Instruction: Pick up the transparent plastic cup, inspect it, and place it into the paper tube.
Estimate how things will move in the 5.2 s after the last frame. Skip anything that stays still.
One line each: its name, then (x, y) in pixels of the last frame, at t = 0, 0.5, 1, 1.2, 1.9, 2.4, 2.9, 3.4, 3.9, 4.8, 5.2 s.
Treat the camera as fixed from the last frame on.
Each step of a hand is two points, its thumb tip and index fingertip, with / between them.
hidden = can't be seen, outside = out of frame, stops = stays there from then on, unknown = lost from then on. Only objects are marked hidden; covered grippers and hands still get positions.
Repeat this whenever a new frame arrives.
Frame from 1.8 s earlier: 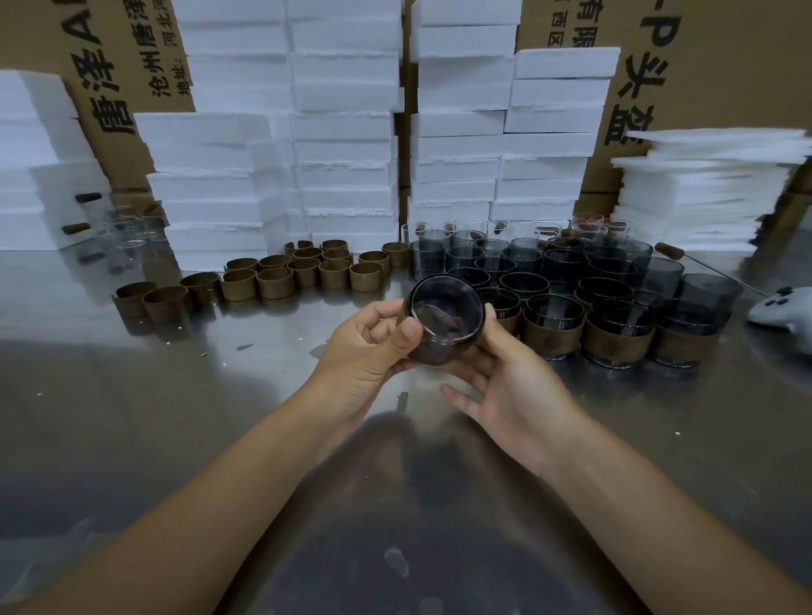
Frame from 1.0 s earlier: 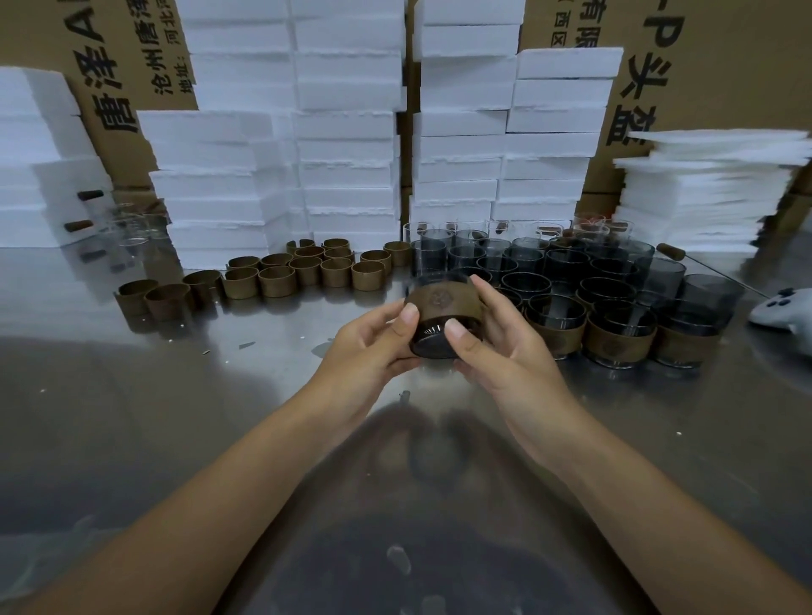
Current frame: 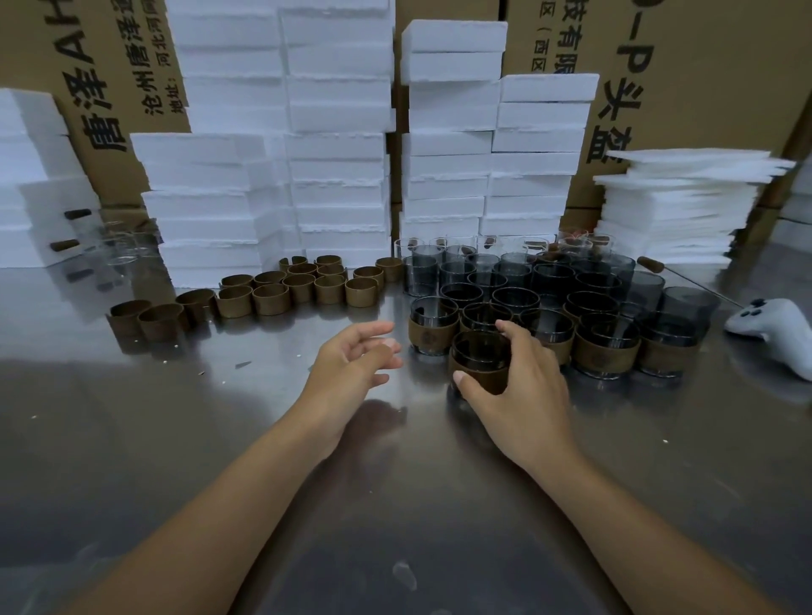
smoky cup with brown sleeve: (481, 363) (449, 339) (448, 312) stops
smoky transparent cup: (595, 281) (595, 281) (595, 281) (593, 282) (585, 282) (485, 267) (408, 343) (434, 354) (450, 349) (437, 353) (436, 360)
left hand: (391, 341)/(395, 326) (395, 342)/(400, 328) (377, 343)/(388, 331) (378, 344)/(389, 333) (376, 340)/(385, 331) (402, 342)/(394, 319) (420, 367)/(402, 324) (438, 377)/(426, 332) (426, 346)/(430, 293) (415, 336)/(432, 305) (437, 343)/(454, 308)
right hand: (456, 367)/(497, 312) (441, 341)/(477, 297) (438, 307)/(465, 275) (519, 253)/(527, 255) (573, 282)/(585, 290) (476, 258)/(480, 261) (411, 352)/(439, 300) (395, 391)/(419, 328) (406, 365)/(447, 322) (404, 382)/(430, 324) (393, 394)/(416, 329)

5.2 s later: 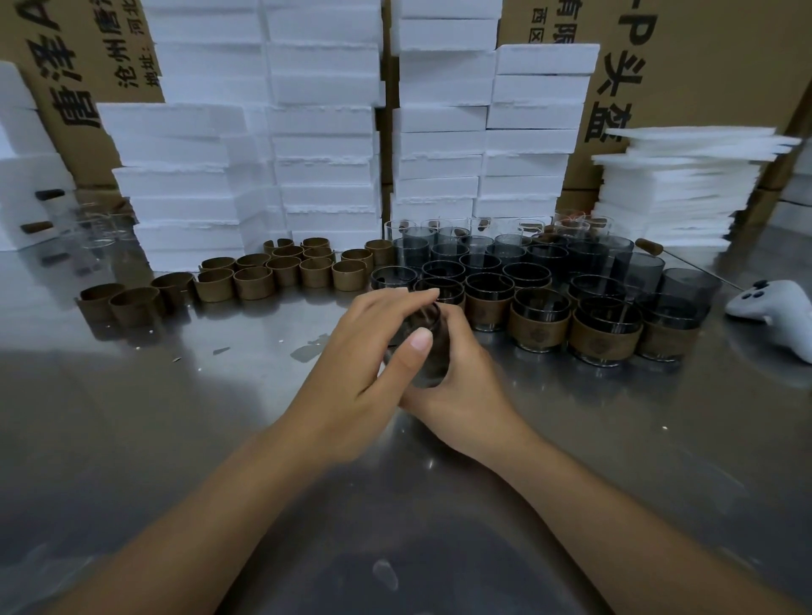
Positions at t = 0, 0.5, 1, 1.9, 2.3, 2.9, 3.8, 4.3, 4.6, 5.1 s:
smoky transparent cup: (421, 342) (441, 334) (440, 331) (450, 331) (447, 329) (408, 319) (417, 321) (412, 316) (409, 321) (417, 323)
left hand: (423, 324)/(443, 287) (427, 329)/(451, 306) (403, 321)/(417, 292) (442, 323)/(463, 300) (424, 309)/(414, 282) (423, 333)/(412, 299) (432, 344)/(420, 299) (435, 337)/(417, 291) (425, 351)/(415, 289) (435, 354)/(421, 295)
right hand: (378, 380)/(403, 310) (396, 356)/(430, 311) (403, 360)/(432, 308) (400, 348)/(439, 314) (405, 351)/(441, 303) (388, 357)/(429, 284) (443, 315)/(405, 317) (446, 300)/(378, 343) (440, 314)/(398, 353) (446, 320)/(420, 307)

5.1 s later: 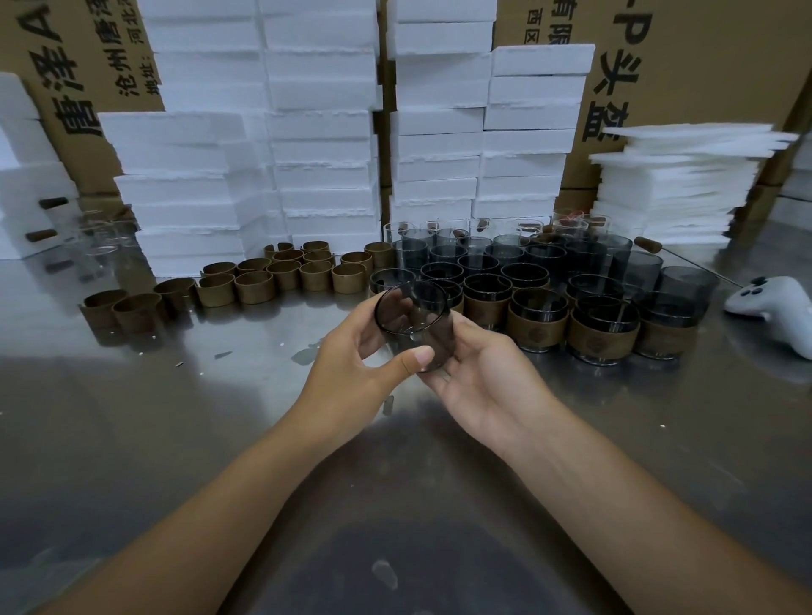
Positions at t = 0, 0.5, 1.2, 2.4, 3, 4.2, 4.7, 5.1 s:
smoky transparent cup: (415, 325) (411, 319) (406, 320) (407, 325) (403, 311) (408, 317) (411, 312) (415, 324)
left hand: (432, 356)/(418, 298) (423, 344)/(412, 291) (424, 352)/(409, 291) (402, 319)/(414, 310) (386, 298)/(420, 299) (384, 302)/(421, 307) (382, 303)/(405, 303) (402, 319)/(415, 311)
right hand: (444, 322)/(418, 309) (441, 301)/(379, 318) (439, 315)/(414, 331) (409, 309)/(404, 306) (431, 299)/(409, 296) (430, 304)/(399, 318) (429, 295)/(398, 309) (404, 311)/(404, 307)

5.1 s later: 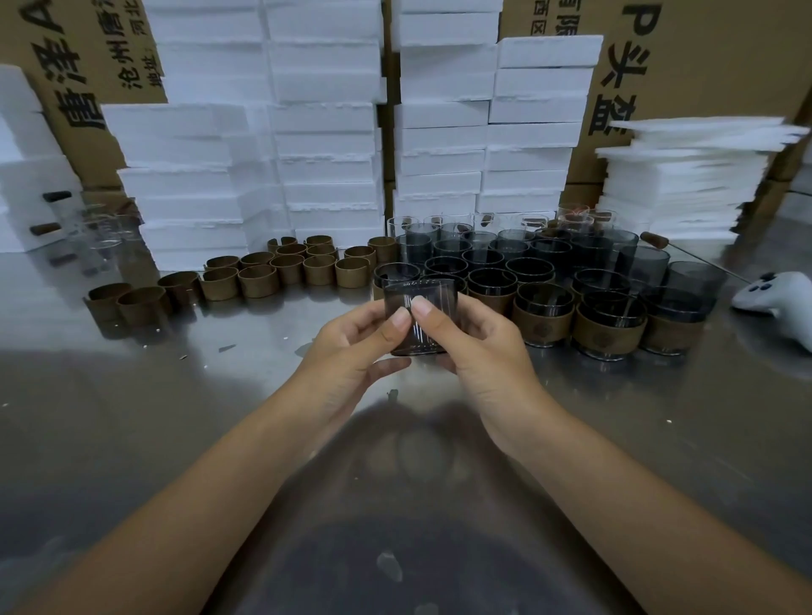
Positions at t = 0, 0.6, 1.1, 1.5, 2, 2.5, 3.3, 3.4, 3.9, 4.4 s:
smoky transparent cup: (420, 317) (415, 301) (422, 311) (417, 305) (422, 319) (405, 310) (440, 303) (435, 304) (424, 309) (428, 310)
brown paper tube sleeve: (353, 271) (353, 271) (353, 271) (353, 271) (353, 271) (353, 271) (353, 271) (353, 271) (356, 271) (332, 266)
left hand: (407, 312)/(420, 304) (392, 296)/(421, 301) (411, 318)/(424, 314) (392, 301)/(417, 300) (423, 336)/(414, 299) (408, 308)/(408, 333) (351, 274)/(373, 292) (346, 283)/(353, 286) (358, 278)/(354, 256) (336, 268)/(326, 280)
right hand: (409, 304)/(409, 300) (438, 290)/(404, 299) (422, 306)/(418, 291) (444, 291)/(421, 283) (450, 291)/(416, 312) (412, 320)/(420, 303) (447, 303)/(429, 316) (443, 301)/(424, 314) (444, 306)/(420, 307) (443, 301)/(425, 313)

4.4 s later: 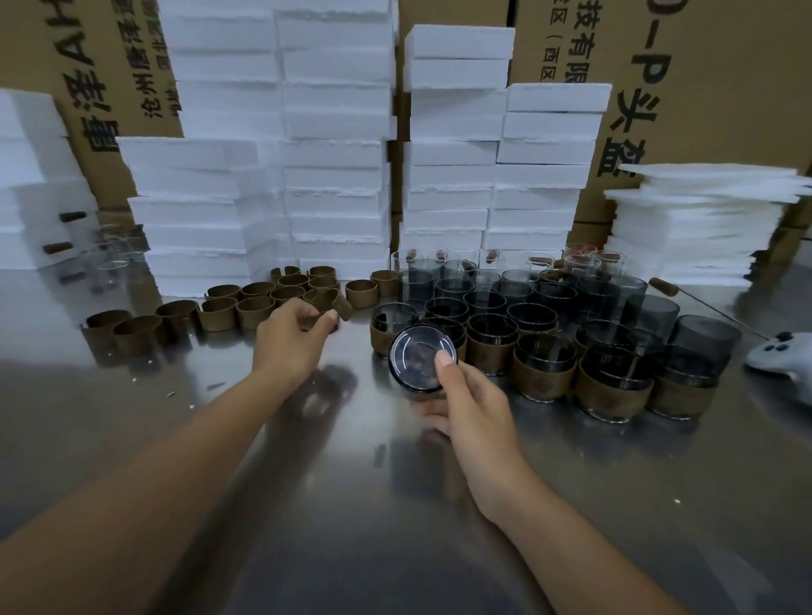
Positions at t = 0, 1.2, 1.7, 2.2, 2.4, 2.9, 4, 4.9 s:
smoky transparent cup: (422, 360) (430, 377) (428, 382) (430, 374) (430, 372) (428, 371) (420, 370) (439, 378)
brown paper tube sleeve: (329, 306) (420, 357) (421, 361) (427, 354) (427, 355) (428, 357) (416, 375) (432, 369)
left hand: (333, 308)/(322, 320) (435, 399)/(415, 321) (427, 390)/(416, 312) (424, 384)/(431, 340) (419, 374)/(433, 342) (407, 367)/(427, 342) (405, 417)/(403, 353) (439, 433)/(416, 345)
right hand: (437, 354)/(420, 363) (473, 329)/(411, 341) (435, 355)/(416, 343) (426, 356)/(411, 340) (433, 351)/(418, 344) (440, 351)/(421, 346) (459, 345)/(415, 356) (460, 339)/(414, 345)

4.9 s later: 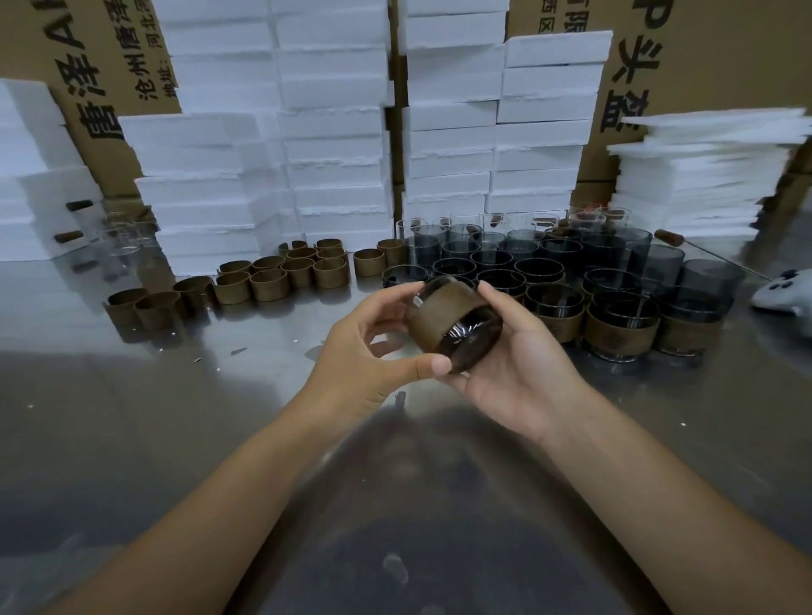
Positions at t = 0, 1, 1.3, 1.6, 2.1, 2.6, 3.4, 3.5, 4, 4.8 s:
smoky transparent cup: (453, 323) (441, 348) (467, 340) (479, 324) (455, 300) (459, 292) stops
brown paper tube sleeve: (445, 314) (437, 360) (466, 353) (478, 333) (451, 309) (465, 306) stops
smoky transparent cup: (561, 252) (561, 252) (561, 252) (561, 252) (561, 252) (560, 248) (527, 208) (489, 237) (424, 327) (442, 338)
left hand: (456, 369)/(430, 292) (434, 375)/(414, 303) (418, 345)/(414, 309) (392, 319)/(392, 304) (385, 316)/(390, 302) (383, 330)/(392, 316) (384, 322)/(393, 310) (384, 316)/(394, 306) (396, 311)/(409, 302) (406, 302)/(411, 280)
right hand: (471, 285)/(427, 295) (424, 337)/(451, 287) (445, 335)/(480, 286) (472, 321)/(505, 282) (446, 297)/(465, 273) (573, 250)/(563, 233) (527, 227)/(545, 220) (490, 258)/(510, 250) (424, 333)/(454, 284) (399, 358)/(423, 318)

